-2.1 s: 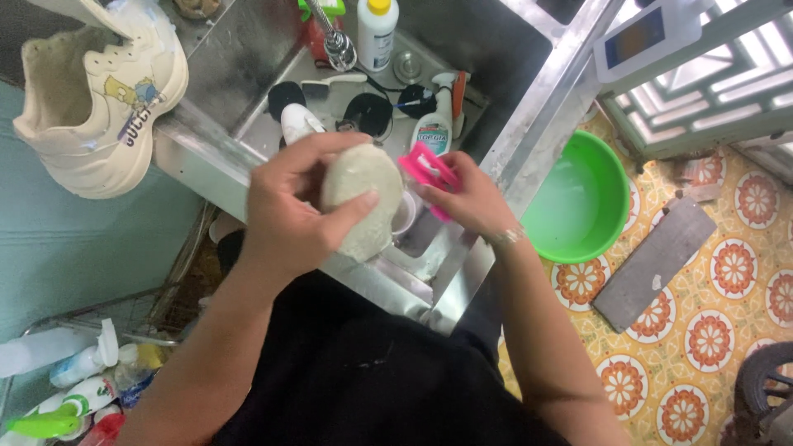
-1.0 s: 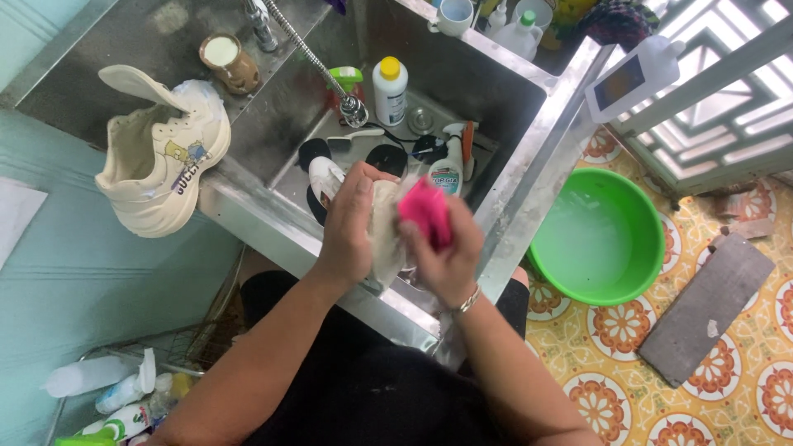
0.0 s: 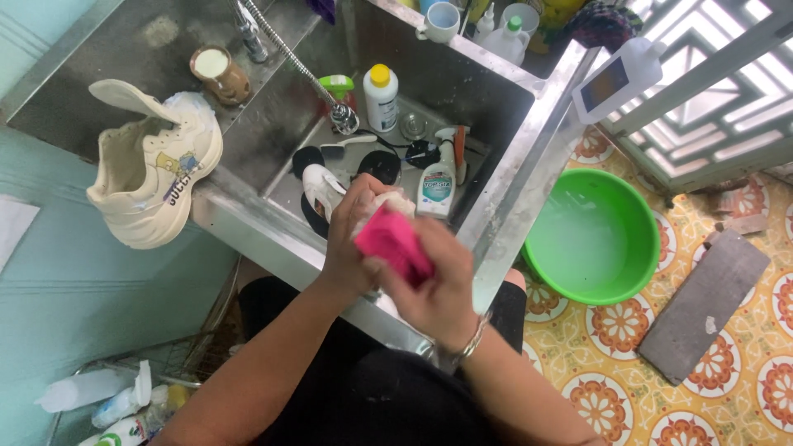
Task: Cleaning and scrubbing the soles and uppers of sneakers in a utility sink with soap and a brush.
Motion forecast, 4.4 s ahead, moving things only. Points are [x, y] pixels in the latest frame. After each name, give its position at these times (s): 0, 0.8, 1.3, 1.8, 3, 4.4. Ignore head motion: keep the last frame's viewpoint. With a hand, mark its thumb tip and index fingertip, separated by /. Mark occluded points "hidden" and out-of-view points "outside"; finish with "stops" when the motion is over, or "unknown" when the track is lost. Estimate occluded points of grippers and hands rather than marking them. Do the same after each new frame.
white sneaker with green and red stripe: [378, 213] [391, 241] [382, 240] [376, 223] [373, 222] [372, 238]
pink scrub brush: [394, 244] [427, 218] [431, 213] [404, 245] [388, 259] [402, 260]
left hand: [360, 193]/[390, 207] [392, 224]/[392, 201] [362, 208]/[386, 204] [363, 201]/[380, 200] [343, 190]/[375, 206] [349, 199]/[379, 211]
right hand: [382, 245]/[396, 215] [401, 240]/[409, 224] [396, 235]/[416, 214] [388, 251]/[413, 221] [374, 266]/[387, 226] [381, 272]/[389, 229]

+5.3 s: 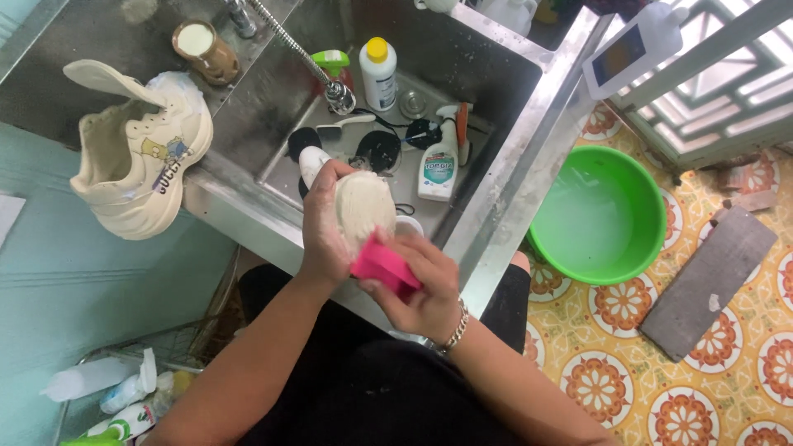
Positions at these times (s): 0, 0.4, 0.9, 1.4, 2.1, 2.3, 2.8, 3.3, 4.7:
white sneaker with green and red stripe: [364, 217] [368, 221] [368, 228] [358, 227] [357, 223] [356, 222] [354, 221] [351, 226] [358, 223]
pink scrub brush: [385, 265] [401, 261] [409, 223] [387, 277] [397, 259] [399, 231] [383, 271] [394, 229] [375, 266]
left hand: [326, 178]/[360, 187] [338, 184]/[365, 185] [334, 185]/[362, 190] [315, 190]/[347, 192] [314, 190]/[345, 189] [316, 187]/[346, 188] [311, 188]/[341, 187] [316, 194]/[349, 192] [316, 189]/[357, 192]
right hand: [371, 267]/[383, 239] [380, 263]/[392, 232] [381, 247]/[392, 222] [370, 281]/[381, 251] [377, 263]/[389, 241] [375, 253]/[389, 232] [365, 274]/[379, 248] [369, 257]/[380, 220] [366, 266]/[371, 226]

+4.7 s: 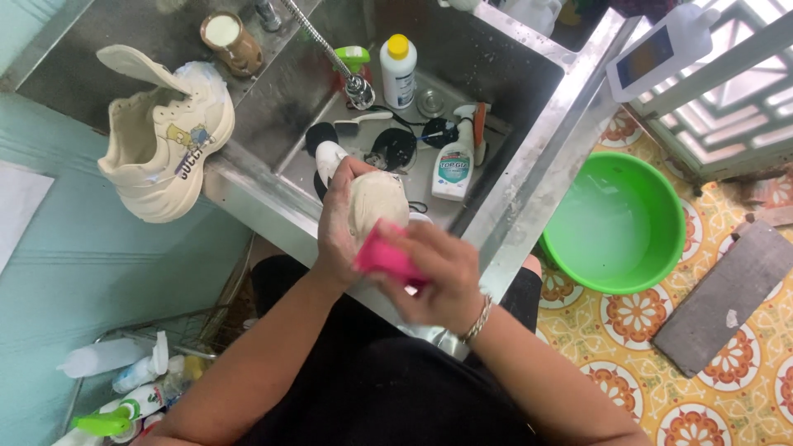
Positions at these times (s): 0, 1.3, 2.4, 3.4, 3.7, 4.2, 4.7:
white sneaker with green and red stripe: [375, 213] [377, 214] [351, 236] [347, 254] [344, 252] [337, 254] [344, 257]
pink scrub brush: [390, 256] [403, 239] [396, 241] [390, 255] [390, 252] [393, 252] [420, 238]
left hand: [336, 177]/[375, 182] [363, 181]/[390, 189] [350, 222]/[341, 199] [342, 235]/[332, 217] [336, 232]/[329, 214] [322, 247]/[303, 223] [323, 264]/[302, 238]
right hand: [381, 256]/[388, 216] [386, 250]/[392, 208] [380, 254]/[387, 234] [375, 261]/[382, 229] [374, 264]/[380, 238] [379, 263]/[388, 249] [396, 254]/[400, 241]

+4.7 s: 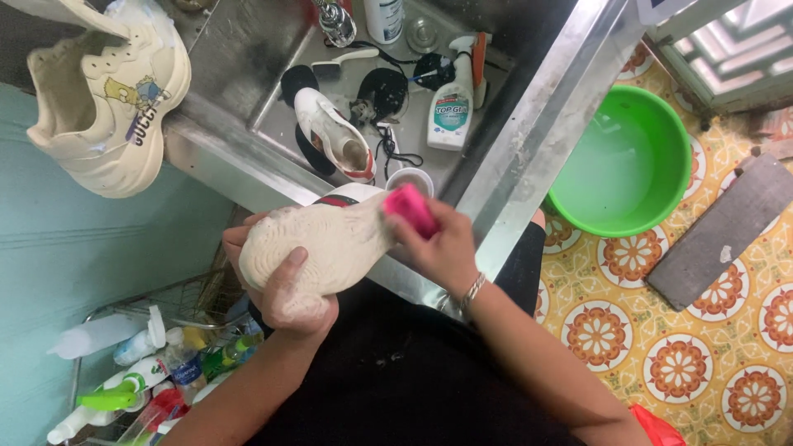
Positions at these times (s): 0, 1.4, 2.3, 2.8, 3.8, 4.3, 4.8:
white sneaker with green and red stripe: [322, 244] [316, 244] [334, 263] [335, 259] [328, 254] stops
pink scrub brush: [410, 211] [390, 254] [410, 220] [423, 208] [418, 212] [417, 222] [395, 241]
left hand: [297, 256]/[271, 225] [285, 260]/[255, 227] [329, 315]/[303, 280] [324, 319]/[303, 284] [311, 306]/[286, 273] [308, 306]/[279, 274] [307, 304]/[280, 269]
right hand: [383, 232]/[387, 215] [381, 254]/[390, 237] [398, 233]/[407, 219] [402, 232]/[404, 217] [397, 239]/[400, 224] [399, 244]/[403, 224] [387, 251]/[395, 230]

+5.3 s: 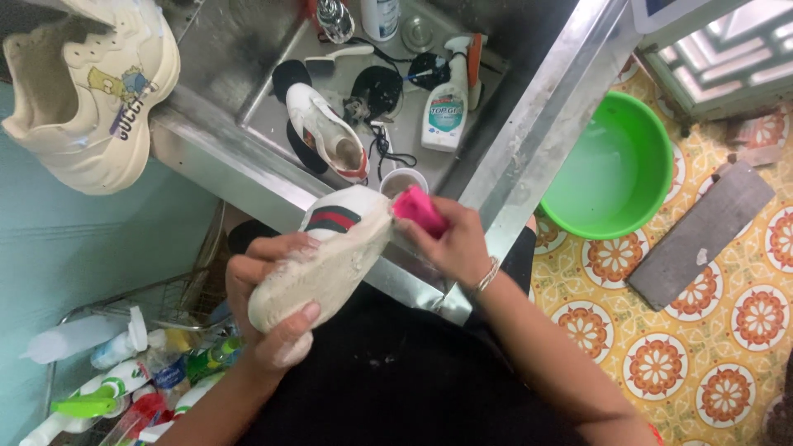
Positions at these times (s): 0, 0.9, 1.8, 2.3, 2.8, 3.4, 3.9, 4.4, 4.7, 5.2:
pink scrub brush: [420, 212] [420, 214] [416, 217] [399, 234] [414, 212] [410, 222] [405, 235] [418, 215] [413, 222] [436, 210]
left hand: [310, 308]/[280, 273] [316, 309]/[286, 273] [324, 329]/[306, 295] [320, 329]/[305, 293] [309, 324]/[292, 288] [307, 324]/[287, 289] [310, 326]/[290, 289] [305, 323]/[286, 284] [307, 327]/[289, 290] [283, 298]/[261, 265]
right hand: [395, 235]/[401, 220] [394, 234]/[399, 223] [396, 241]/[401, 226] [390, 244]/[393, 224] [395, 237]/[396, 218] [391, 242]/[397, 225] [393, 245]/[401, 231] [393, 237]/[397, 222] [393, 242]/[398, 225] [416, 220]/[422, 206]

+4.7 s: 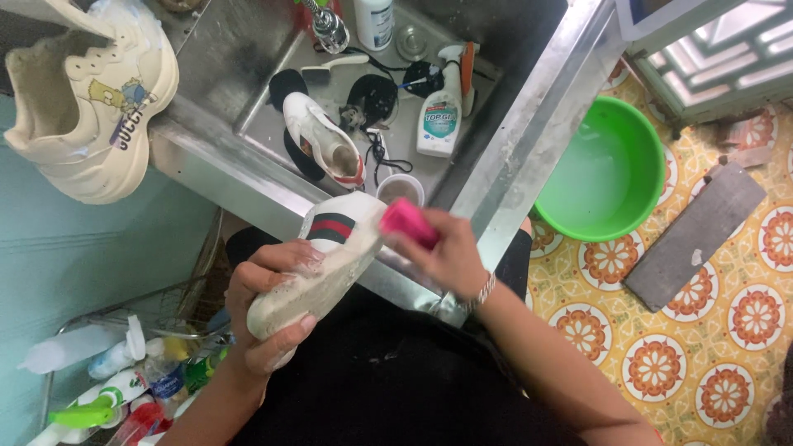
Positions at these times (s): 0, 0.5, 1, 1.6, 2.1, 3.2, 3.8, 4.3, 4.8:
white sneaker with green and red stripe: [322, 264] [315, 252] [317, 224] [347, 221] [324, 236] [319, 195] [264, 232] [334, 222] [408, 245]
pink scrub brush: [409, 224] [432, 213] [422, 226] [462, 235] [451, 248] [421, 178] [420, 209] [420, 241] [493, 259]
left hand: [306, 325]/[289, 289] [283, 298]/[261, 265] [297, 265]/[301, 213] [392, 242]/[383, 184] [415, 246]/[375, 207] [368, 235]/[281, 205] [306, 285]/[221, 228] [367, 273]/[322, 220] [431, 291]/[416, 194]
right hand: [389, 244]/[394, 227] [412, 222]/[418, 209] [410, 225]/[411, 206] [443, 248]/[459, 202] [424, 270]/[444, 219] [415, 203]/[437, 170] [377, 215]/[389, 214] [401, 273]/[413, 208] [463, 276]/[484, 232]

